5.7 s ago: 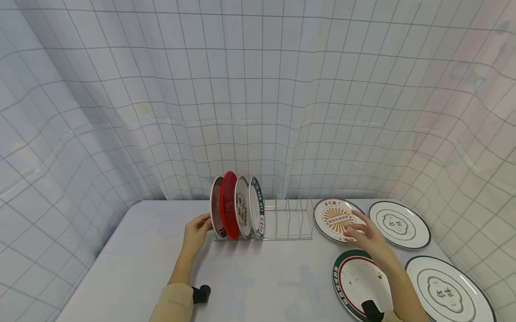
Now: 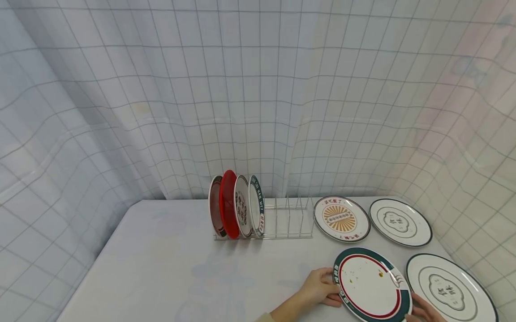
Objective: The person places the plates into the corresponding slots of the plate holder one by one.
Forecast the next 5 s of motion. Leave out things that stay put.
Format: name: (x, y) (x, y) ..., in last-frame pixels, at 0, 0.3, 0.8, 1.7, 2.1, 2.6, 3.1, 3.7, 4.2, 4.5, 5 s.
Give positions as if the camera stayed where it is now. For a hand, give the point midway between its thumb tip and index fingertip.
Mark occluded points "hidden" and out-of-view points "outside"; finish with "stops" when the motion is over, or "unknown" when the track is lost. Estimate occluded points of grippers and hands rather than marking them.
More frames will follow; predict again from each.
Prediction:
white plate with green rim and red ring: (372, 284) (370, 283) (356, 273) (315, 242) (288, 228) (262, 214) (256, 211) (255, 203) (258, 198) stops
left hand: (330, 280) (329, 278) (319, 267) (286, 242) (259, 229) (239, 218) (236, 213) (239, 206) (244, 205) stops

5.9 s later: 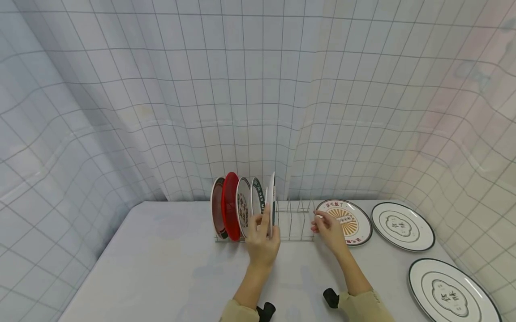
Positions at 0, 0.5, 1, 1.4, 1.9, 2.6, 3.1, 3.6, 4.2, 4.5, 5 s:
left hand: (261, 214) (267, 218) (270, 219) (265, 217) (264, 216) (262, 215) (259, 215) (258, 216) (260, 215) (261, 216) (267, 223)
right hand: (306, 215) (306, 215) (307, 215) (306, 214) (306, 215) (307, 215) (307, 215) (306, 215) (306, 214) (306, 215) (320, 220)

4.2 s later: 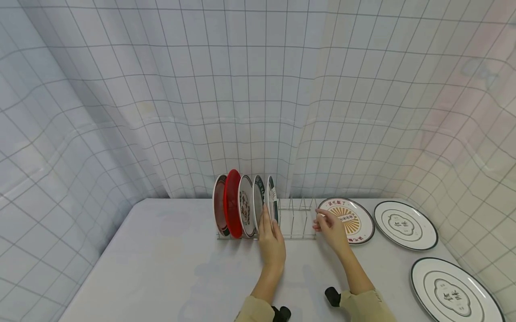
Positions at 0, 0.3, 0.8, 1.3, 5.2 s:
white plate with dark rim and black emblem: (454, 296) (454, 296) (454, 296) (454, 296) (392, 270)
left hand: (262, 213) (263, 214) (269, 221) (300, 233) (357, 265)
right hand: (309, 213) (309, 213) (322, 219) (387, 236) unknown

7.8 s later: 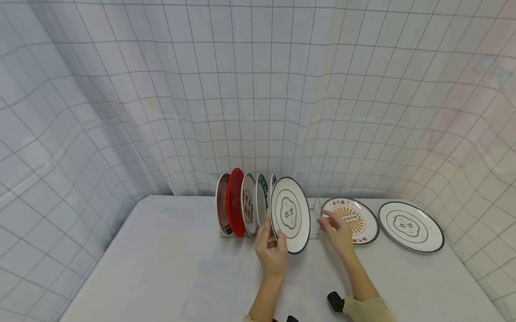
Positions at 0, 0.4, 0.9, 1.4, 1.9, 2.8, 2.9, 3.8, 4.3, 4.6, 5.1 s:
white plate with dark rim and black emblem: (289, 215) (285, 212) (278, 208) (279, 202) (287, 202) stops
left hand: (264, 221) (262, 217) (258, 212) (261, 207) (271, 208) (275, 204) (274, 203) (275, 202) (275, 205) (276, 208) (278, 210)

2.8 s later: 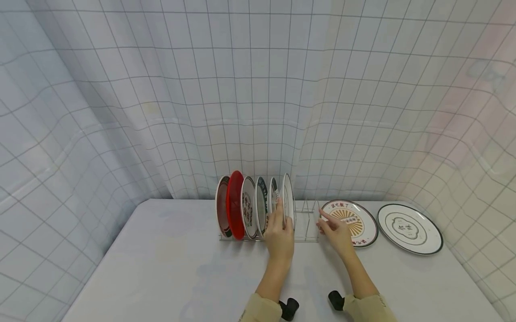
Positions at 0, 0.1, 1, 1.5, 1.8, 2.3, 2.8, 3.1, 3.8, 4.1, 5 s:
left hand: (274, 206) (273, 205) (274, 205) (274, 208) (275, 211) (277, 212) (276, 212) (277, 214) (277, 216) (289, 222) (323, 239)
right hand: (311, 215) (311, 215) (311, 215) (311, 216) (311, 215) (311, 215) (311, 215) (311, 215) (311, 216) (313, 218) (371, 231)

